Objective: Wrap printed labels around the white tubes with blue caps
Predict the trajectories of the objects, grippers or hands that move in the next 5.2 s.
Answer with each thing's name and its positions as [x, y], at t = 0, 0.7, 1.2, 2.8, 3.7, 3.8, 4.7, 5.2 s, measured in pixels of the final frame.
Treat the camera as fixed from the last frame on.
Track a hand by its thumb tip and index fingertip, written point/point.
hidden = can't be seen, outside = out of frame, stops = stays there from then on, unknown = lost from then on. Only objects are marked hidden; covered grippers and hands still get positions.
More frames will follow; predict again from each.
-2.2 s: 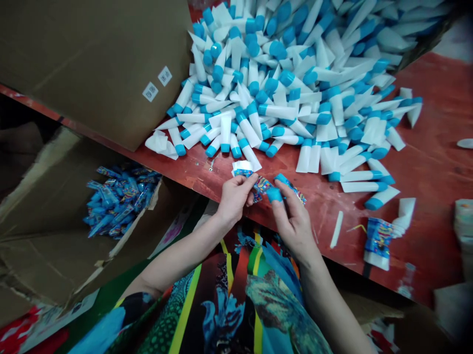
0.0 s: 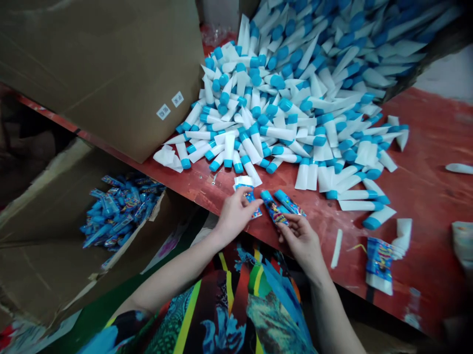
white tube with blue cap: [274, 209] [305, 233] stops
white tube with blue cap: [313, 175] [302, 173] [261, 204] [276, 216] [268, 218] [267, 217] [263, 215] [279, 213]
blue printed label sleeve: [276, 212] [308, 234] stops
blue printed label sleeve: [247, 193] [246, 196] [243, 201] [256, 205] [257, 195] [257, 193] [264, 212] [280, 216]
left hand: [261, 199]/[252, 192] [244, 197]/[235, 196] [239, 195]/[235, 202] [258, 183]/[248, 202] [270, 193]/[258, 210] [276, 198]/[262, 214] [271, 196]/[249, 172] [280, 206]/[268, 191]
right hand: [275, 220]/[278, 218] [296, 177]/[302, 169] [249, 203]/[254, 199] [269, 213]/[267, 198] [257, 216]/[259, 201] [257, 215]/[260, 202] [264, 231]/[263, 208] [280, 224]/[283, 220]

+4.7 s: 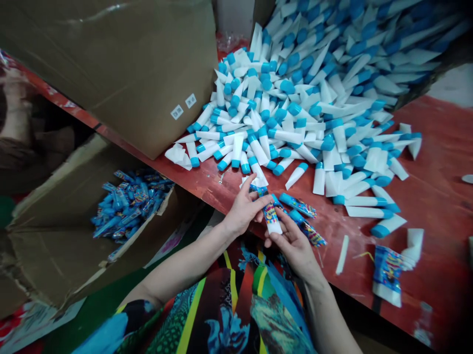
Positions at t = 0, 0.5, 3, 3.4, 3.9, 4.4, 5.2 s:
white tube with blue cap: [270, 213] [286, 213] [294, 212] stops
white tube with blue cap: [296, 175] [296, 175] [281, 215] [278, 222] [278, 220] [278, 210] [283, 213]
blue printed label sleeve: [270, 212] [286, 217] hidden hidden hidden hidden hidden
blue printed label sleeve: hidden hidden [263, 208] [267, 208] [266, 195] [277, 207] [285, 216]
left hand: [278, 196]/[257, 173] [286, 207]/[275, 193] [259, 184]/[253, 200] [261, 181]/[254, 199] [280, 196]/[268, 217] [291, 207]/[275, 223] [264, 199]/[254, 189]
right hand: [270, 231]/[269, 209] [286, 225]/[289, 222] [282, 213]/[274, 202] [269, 221]/[269, 202] [268, 215]/[267, 201] [282, 216]/[280, 207] [285, 223]/[288, 220]

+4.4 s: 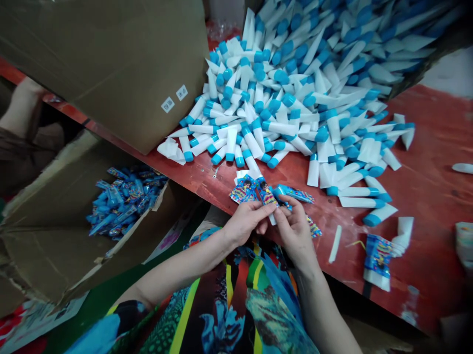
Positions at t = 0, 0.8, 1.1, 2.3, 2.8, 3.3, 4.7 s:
white tube with blue cap: [268, 201] [275, 204] [269, 215] stops
white tube with blue cap: hidden hidden hidden hidden [280, 190] [272, 205] [266, 202]
blue printed label sleeve: [267, 198] [276, 207] [269, 217] stops
blue printed label sleeve: hidden [249, 186] [247, 189] [253, 187] [258, 198] [255, 197] [265, 196]
left hand: [283, 199]/[269, 215] [258, 192]/[248, 183] [240, 190]/[235, 191] [261, 184]/[253, 197] [259, 184]/[253, 197] [256, 175]/[246, 193] [284, 203]/[271, 217]
right hand: [275, 208]/[275, 200] [279, 215]/[283, 213] [303, 201]/[303, 197] unknown

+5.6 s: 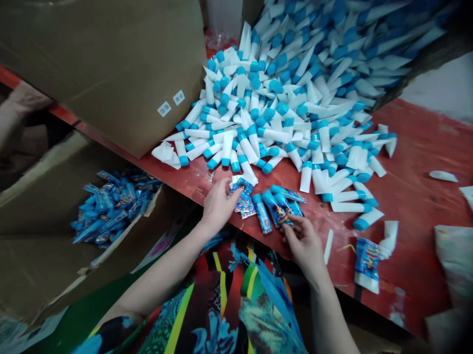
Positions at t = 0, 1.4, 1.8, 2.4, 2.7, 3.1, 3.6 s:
white tube with blue cap: [306, 177] hidden [281, 199] [262, 214] [262, 214] [257, 210] [264, 214]
blue printed label sleeve: [241, 189] [252, 195] [257, 203] [248, 202] [249, 201] [249, 192] [252, 192]
left hand: [241, 192]/[238, 187] [258, 189]/[252, 203] [257, 190]/[252, 207] [247, 182]/[241, 200] [248, 180]/[242, 200] [258, 190]/[250, 207] [270, 198]/[257, 220]

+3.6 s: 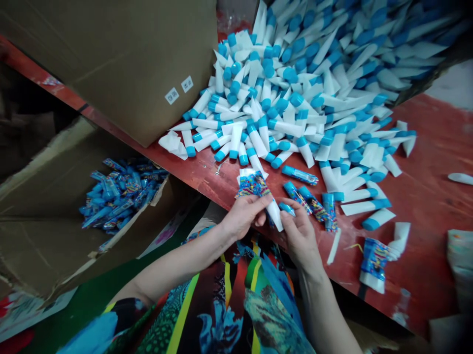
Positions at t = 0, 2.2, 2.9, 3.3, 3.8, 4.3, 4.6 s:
blue-capped tube with printed label: [299, 175] [302, 170] [295, 187] [331, 200] hidden hidden hidden
blue printed label sleeve: [259, 186] [273, 214] stops
blue printed label sleeve: hidden [249, 182] [253, 183] [248, 183] [252, 184] [264, 183] [261, 190]
left hand: [279, 192]/[265, 214] [249, 184]/[241, 195] [263, 182]/[254, 192] [260, 184]/[244, 195] [268, 183]/[254, 192] [280, 180]/[266, 191] [279, 184]/[264, 197]
right hand: [279, 208]/[276, 201] [287, 177]/[295, 164] [277, 190]/[283, 182] [323, 204]/[326, 201] [323, 173]/[324, 165] [274, 192]/[286, 181] [268, 192]/[281, 184]

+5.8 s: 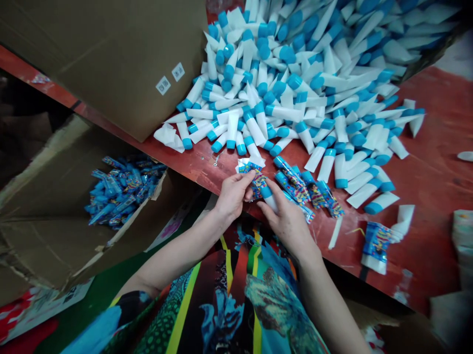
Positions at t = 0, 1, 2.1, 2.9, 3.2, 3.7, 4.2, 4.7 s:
white tube with blue cap: [269, 199] [276, 188] [291, 189] [291, 189] hidden hidden hidden hidden
white tube with blue cap: hidden hidden hidden [267, 194] [283, 190] [263, 181] [280, 179] [285, 179]
blue printed label sleeve: [259, 186] [273, 195] [270, 200] [270, 200] hidden hidden hidden hidden
blue printed label sleeve: hidden hidden [248, 176] [248, 177] [247, 175] [246, 175] [261, 176] [264, 186]
left hand: [263, 164]/[252, 184] [287, 182]/[269, 192] [248, 176]/[241, 174] [239, 174]/[236, 185] [243, 169]/[244, 180] [238, 169]/[239, 172] [271, 173]/[260, 184] [265, 174]/[258, 183]
right hand: [259, 203]/[261, 179] [274, 202]/[269, 186] [333, 168]/[333, 170] [256, 197]/[261, 184] [272, 189]/[280, 178] [250, 178]/[257, 171] [264, 176]/[272, 169] [270, 176]/[278, 173]

